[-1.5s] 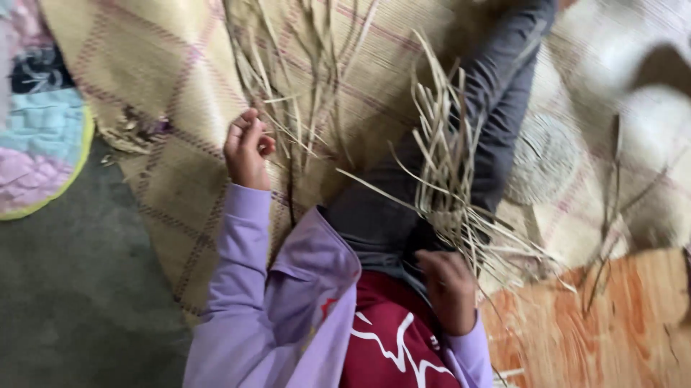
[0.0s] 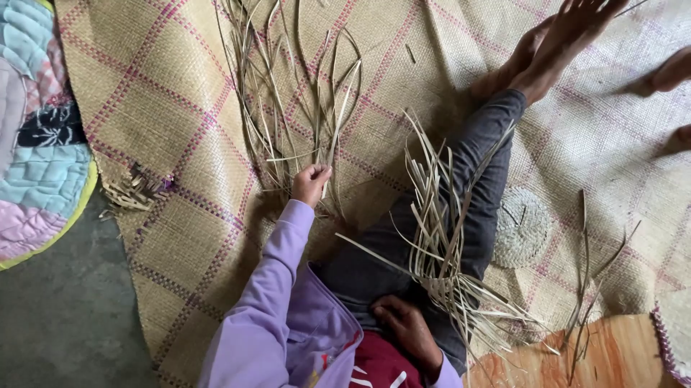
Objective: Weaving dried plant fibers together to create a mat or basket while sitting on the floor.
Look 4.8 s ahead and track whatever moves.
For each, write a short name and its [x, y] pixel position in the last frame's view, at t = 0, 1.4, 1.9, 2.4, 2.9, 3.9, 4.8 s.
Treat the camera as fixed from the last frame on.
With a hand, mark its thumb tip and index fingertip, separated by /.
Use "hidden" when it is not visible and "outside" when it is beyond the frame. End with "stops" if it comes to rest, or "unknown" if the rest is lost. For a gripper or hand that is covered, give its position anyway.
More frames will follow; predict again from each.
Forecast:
dried fiber strip: [338, 124] [483, 314] [467, 309] [284, 148] hidden hidden hidden
left hand: [329, 172]/[328, 171] [453, 315]/[448, 317] [415, 296]/[414, 303] [297, 178]/[299, 174] [309, 193]/[307, 192] [268, 138]/[267, 144] [274, 130]/[269, 131]
right hand: [378, 313]/[373, 312] [495, 320]/[495, 322] [535, 328]/[536, 333] [537, 349]/[541, 347] [390, 334]/[385, 322] [392, 305]/[385, 301] [390, 307]/[383, 306]

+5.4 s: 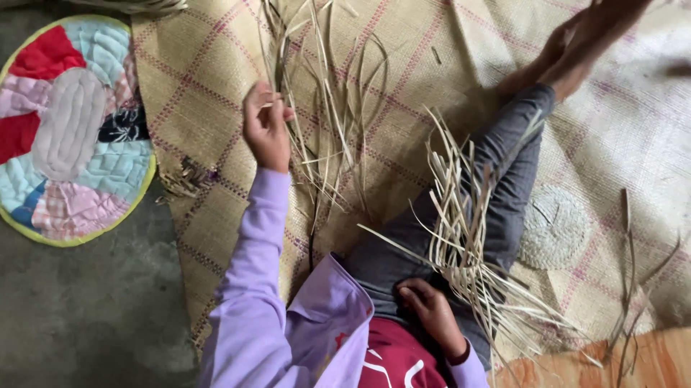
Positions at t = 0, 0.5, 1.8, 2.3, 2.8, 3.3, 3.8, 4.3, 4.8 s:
partly woven fiber basket with loose ends: [462, 275] [462, 275] [462, 275] [462, 275] [462, 275] [462, 275] [462, 275] [468, 298] [455, 292]
long dried fiber strip: [279, 59] hidden [672, 219] [676, 249] [517, 342] [503, 314] [497, 319] [452, 270] [465, 281]
left hand: [279, 103]/[264, 85] [447, 333]/[458, 332] [567, 244]/[584, 247] [562, 252]/[566, 268] [502, 301]/[494, 306] [492, 323]/[503, 314] [496, 337]/[494, 333] [385, 222]/[377, 236] [457, 281]/[455, 273]
right hand: [403, 293]/[398, 290] [453, 361]/[468, 346] [582, 344]/[574, 344] [521, 335]/[526, 339] outside [508, 336]/[508, 324] [499, 336]/[501, 336] [507, 306]/[514, 306] [475, 281]/[480, 279]

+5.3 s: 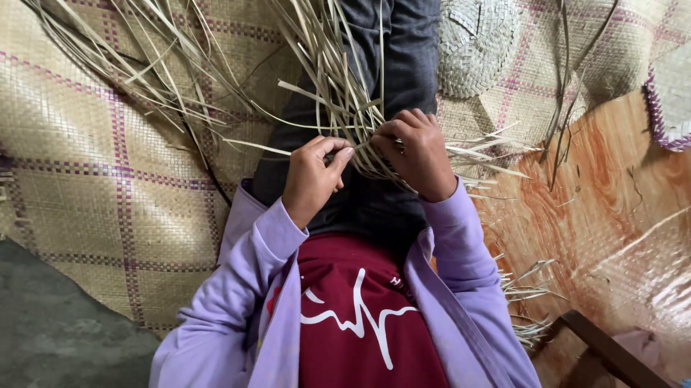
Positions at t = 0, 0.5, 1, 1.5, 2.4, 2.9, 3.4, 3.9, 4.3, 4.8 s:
long dried fiber strip: [362, 149] [363, 148] [421, 124] [431, 98] hidden hidden hidden hidden hidden hidden
right hand: [373, 139]/[380, 135] [371, 139]/[378, 138] [505, 81]/[507, 91] unknown

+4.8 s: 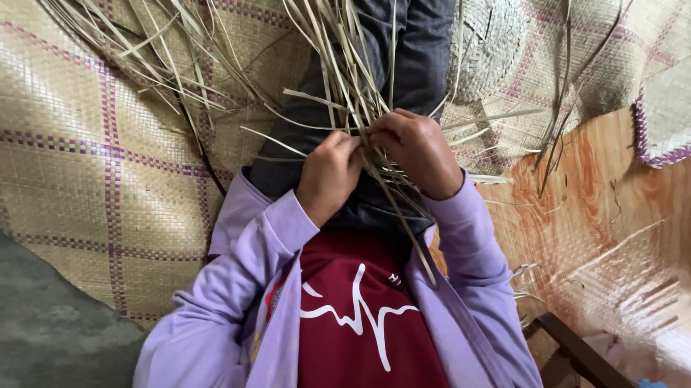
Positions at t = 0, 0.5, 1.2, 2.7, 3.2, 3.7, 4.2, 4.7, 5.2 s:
partly woven fiber basket with loose ends: [369, 149] [371, 146] [375, 147] [379, 150] [378, 153] [377, 151] [375, 150] [379, 155] [384, 157]
left hand: [361, 153]/[364, 147] [369, 149]/[365, 148] [373, 147]/[366, 151] [381, 149]/[364, 159] [379, 154]/[369, 160] [379, 152]/[369, 156] [378, 156]/[366, 161] [378, 155]/[366, 157] [385, 156]/[380, 154]
right hand: [370, 139]/[373, 132] [376, 142]/[373, 136] [385, 152]/[379, 154] [383, 170]/[380, 171] [387, 160]/[386, 157] [384, 126]/[388, 107] [382, 142]/[392, 132] [392, 175]/[386, 178] [398, 179]/[398, 174]

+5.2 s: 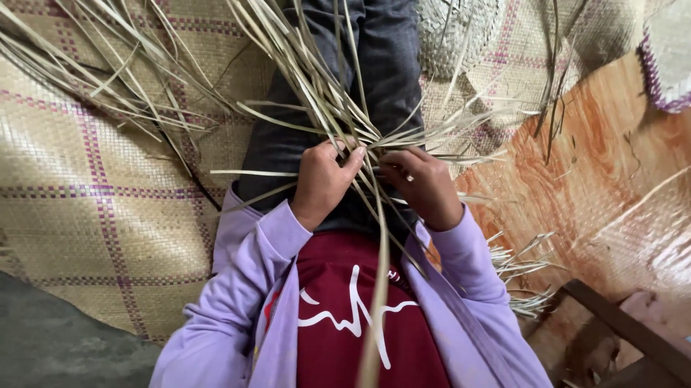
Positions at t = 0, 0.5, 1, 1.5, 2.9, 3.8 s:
left hand: [364, 150]/[359, 149] [365, 151]/[362, 148] [366, 148]/[363, 151] [368, 141]/[362, 142] [376, 150]/[366, 153] [379, 145]/[372, 146]
right hand: [383, 170]/[382, 166] [380, 177]/[386, 172] [406, 148]/[371, 132] [400, 206]/[407, 205] [373, 188]/[379, 179] [349, 201]/[383, 116]

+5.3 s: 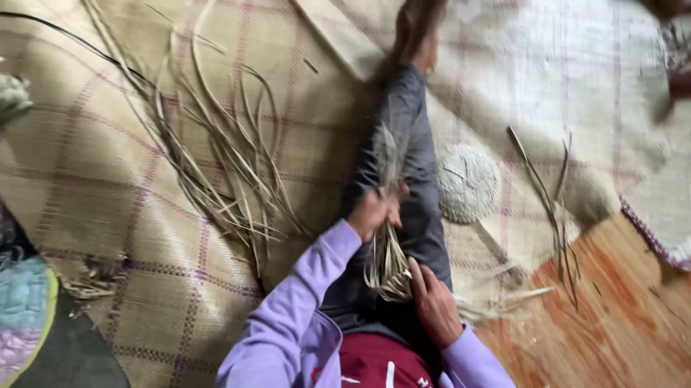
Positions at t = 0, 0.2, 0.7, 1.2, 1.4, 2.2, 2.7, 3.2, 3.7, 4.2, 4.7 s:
partly woven fiber basket with loose ends: [393, 280] [393, 275] [392, 272] [399, 268] [402, 271] [399, 269] [393, 269] [392, 271] [390, 268] [390, 268] [395, 264]
left hand: [400, 195]/[405, 198] [359, 131]/[352, 133] [329, 226]/[332, 233] [385, 259]/[384, 266] [385, 258]/[385, 263] [385, 265]/[384, 265] [382, 256]/[384, 261] [382, 256]/[383, 261] [378, 257]/[384, 259] [388, 272]/[385, 256] [390, 270]/[388, 258]
right hand: [413, 289]/[411, 260] [417, 285]/[415, 256] [420, 278]/[411, 254] [454, 278]/[444, 259] [496, 300]/[490, 284] [450, 303]/[459, 282] [392, 289]/[402, 256] [390, 289]/[393, 261] [389, 261]/[386, 254] [390, 267]/[387, 258] [402, 258]/[398, 249]

